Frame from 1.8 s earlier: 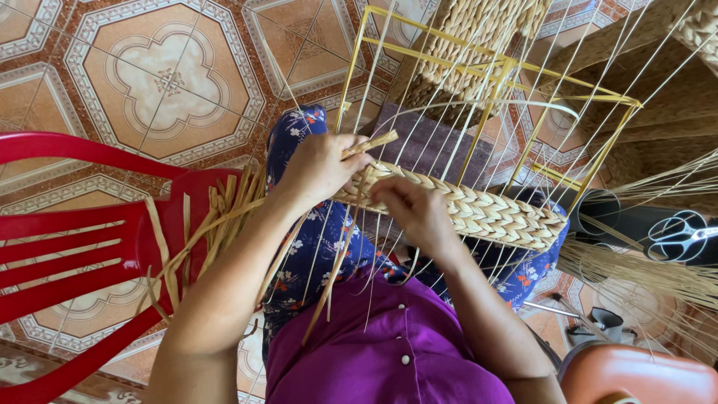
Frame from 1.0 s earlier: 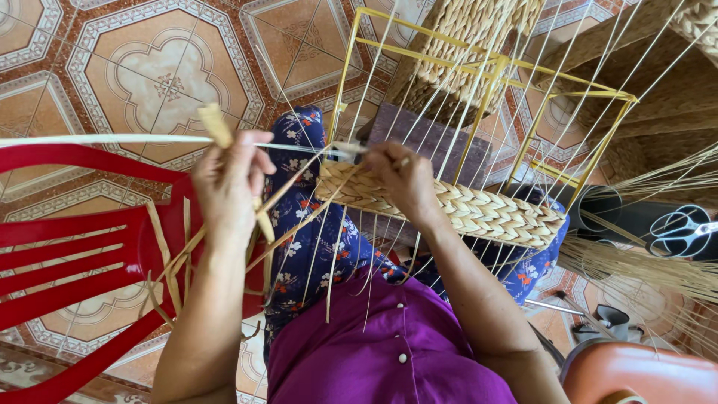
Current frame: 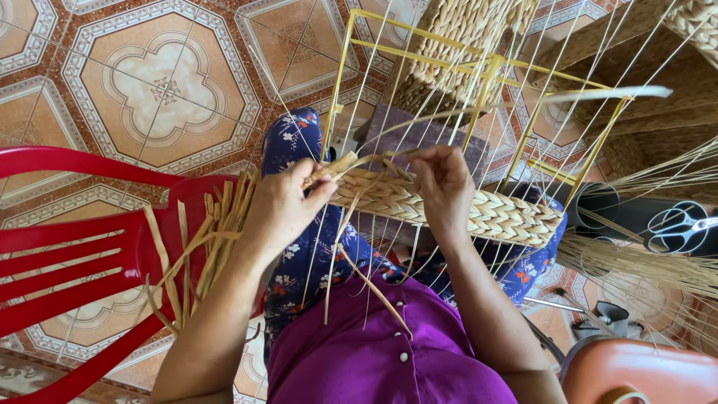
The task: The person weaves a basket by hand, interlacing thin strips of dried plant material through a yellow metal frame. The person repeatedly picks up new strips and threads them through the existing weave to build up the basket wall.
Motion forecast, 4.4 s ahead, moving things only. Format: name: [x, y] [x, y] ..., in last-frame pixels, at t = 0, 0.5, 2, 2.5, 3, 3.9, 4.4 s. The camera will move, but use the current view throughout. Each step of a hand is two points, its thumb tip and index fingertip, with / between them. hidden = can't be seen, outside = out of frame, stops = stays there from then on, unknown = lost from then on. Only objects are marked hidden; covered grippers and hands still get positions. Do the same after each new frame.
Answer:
long dried plant strip: [314, 180] [259, 154] [255, 179] [219, 219] [230, 186] [225, 180] [238, 175]
left hand: [330, 186]/[319, 181] [286, 157]/[276, 155] [341, 178]/[346, 168] [358, 170]/[354, 158] [365, 161]/[360, 157] [367, 168]/[357, 167] [341, 182]/[352, 155]
right hand: [420, 161]/[424, 154] [388, 167]/[390, 162] [379, 184]/[380, 174] [395, 156]/[385, 149] [386, 164]/[389, 161] [383, 165]/[386, 165] [375, 147]/[380, 152]

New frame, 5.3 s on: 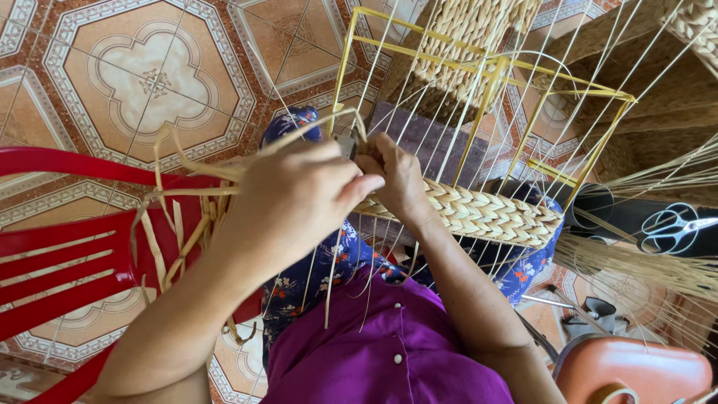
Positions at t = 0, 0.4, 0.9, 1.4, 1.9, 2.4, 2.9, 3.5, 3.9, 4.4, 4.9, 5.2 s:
left hand: [366, 184]/[345, 183] [372, 129]/[361, 145] [350, 148]/[342, 129] [302, 142]/[301, 154] [30, 246]/[12, 209] [243, 250]/[244, 262] [225, 247]/[227, 246] [334, 165]/[335, 154] [326, 169]/[326, 157] [349, 135]/[351, 140] [332, 141]/[314, 96] [327, 172]/[311, 154]
right hand: [364, 154]/[366, 152] [376, 154]/[373, 152] [357, 159]/[353, 155] [361, 148]/[363, 146] [361, 150]/[362, 147] [359, 152]/[359, 149] [362, 146]/[362, 142] [363, 149]/[363, 146] [351, 168]/[347, 154] [359, 150]/[361, 148] [347, 155]/[342, 151] [345, 147]/[349, 140]

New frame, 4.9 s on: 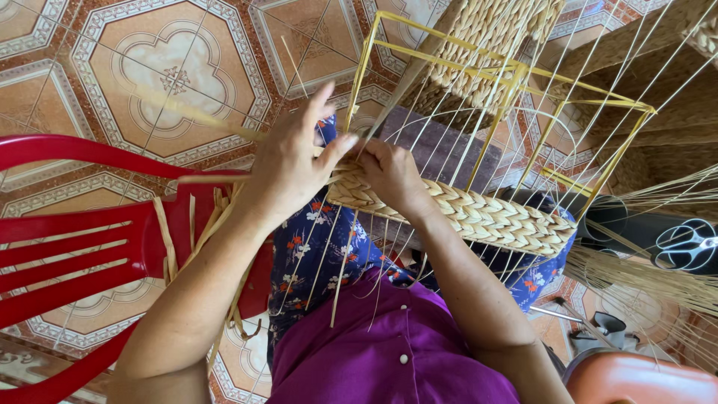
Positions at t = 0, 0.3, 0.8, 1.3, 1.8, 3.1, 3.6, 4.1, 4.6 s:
left hand: [347, 138]/[331, 93] [339, 169]/[324, 151] [319, 143]/[307, 126] [334, 134]/[338, 126] [294, 156]/[290, 145] [319, 148]/[314, 138] [327, 146]/[335, 141] [338, 151]/[341, 149] [328, 138]/[326, 131]
right hand: [360, 154]/[355, 149] [358, 145]/[363, 139] [340, 156]/[340, 148] [356, 139]/[364, 132] [371, 131]/[364, 125] [316, 124]/[322, 124] [348, 121]/[343, 109] [355, 129]/[361, 99] [386, 152]/[385, 140]

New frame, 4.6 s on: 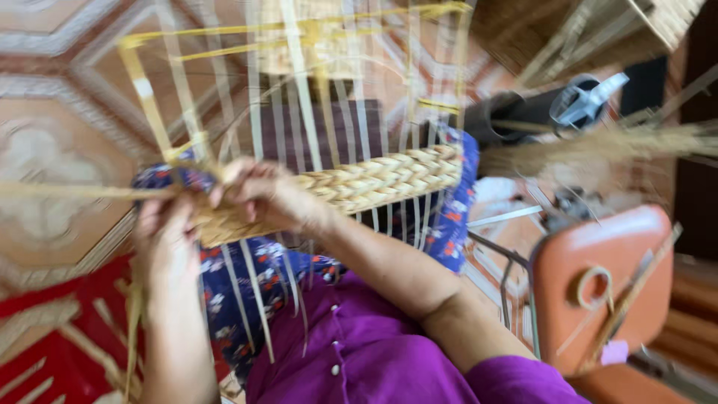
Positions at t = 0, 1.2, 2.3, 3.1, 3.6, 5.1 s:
yellow wire basket frame with woven wall: [348, 185] [310, 202] [326, 198] [326, 198] [326, 198] [310, 202]
thin pale cord: hidden hidden [277, 228] [290, 263] [260, 256] hidden
left hand: [186, 198]/[180, 192] [170, 220]/[156, 210] [246, 255]/[259, 224] [278, 237]/[303, 223] [208, 226]/[246, 235] [190, 219]/[189, 204]
right hand: [229, 192]/[221, 181] [469, 129]/[479, 110] [342, 259]/[328, 236] [297, 266]/[300, 278] [299, 273]/[298, 271] [185, 178]/[182, 185]

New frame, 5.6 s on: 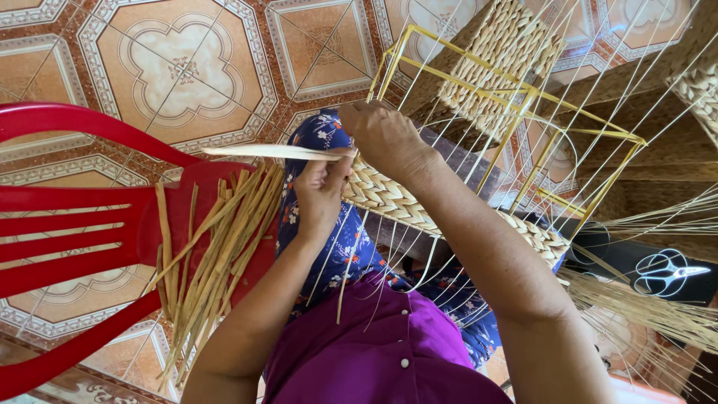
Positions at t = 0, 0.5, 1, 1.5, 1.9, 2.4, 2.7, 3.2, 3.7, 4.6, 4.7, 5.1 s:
yellow wire basket frame with woven wall: [421, 208] [440, 212] [478, 222] [489, 226] [487, 225] [443, 217] [481, 222] [459, 220] [456, 217] [485, 222] [482, 224] [443, 213]
left hand: [348, 161]/[351, 153] [359, 159]/[373, 153] [374, 156]/[375, 149] [373, 146]/[371, 150] [383, 148]/[387, 152] [391, 158]/[385, 159] [380, 150]/[386, 148] [388, 159]/[391, 163] [382, 129]/[383, 131] [397, 157]/[399, 158] [399, 160]/[401, 162] [407, 165]/[407, 169]
right hand: [361, 126]/[362, 123] [412, 177]/[415, 162] [405, 161]/[395, 158] [403, 152]/[409, 143] [405, 175]/[416, 176] [435, 168]/[434, 160] [417, 134]/[414, 128] [444, 166]/[456, 145] [454, 193]/[461, 187] [429, 150]/[424, 150] [429, 164]/[425, 164] [435, 189]/[444, 183]

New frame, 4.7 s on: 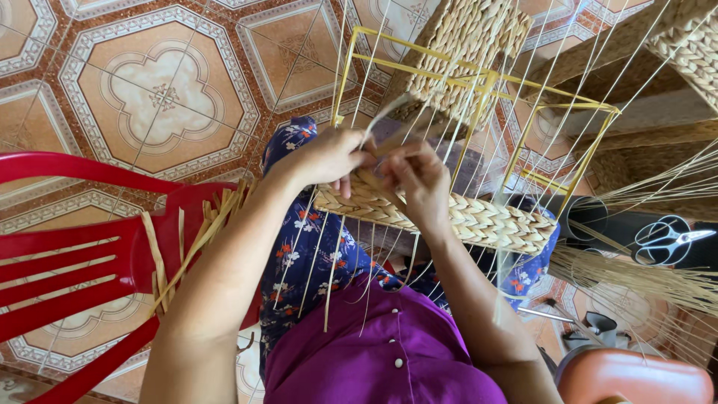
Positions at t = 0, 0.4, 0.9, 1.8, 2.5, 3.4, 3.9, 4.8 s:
yellow wire basket frame with woven wall: [460, 213] [421, 207] [420, 206] [426, 212] [428, 207] [421, 214] [420, 208] [414, 206]
left hand: [366, 161]/[369, 162] [376, 164]/[377, 169] [372, 165]/[380, 141] [379, 164]/[382, 167] [371, 123]/[371, 127] [393, 166]/[395, 165] [399, 168]/[399, 169] [406, 162]/[409, 167]
right hand: [393, 161]/[390, 162] [405, 186]/[413, 178] [408, 209]/[415, 200] [431, 158]/[418, 158] [437, 196]/[447, 187] [411, 165]/[409, 157] [421, 184]/[424, 168] [419, 186]/[428, 183]

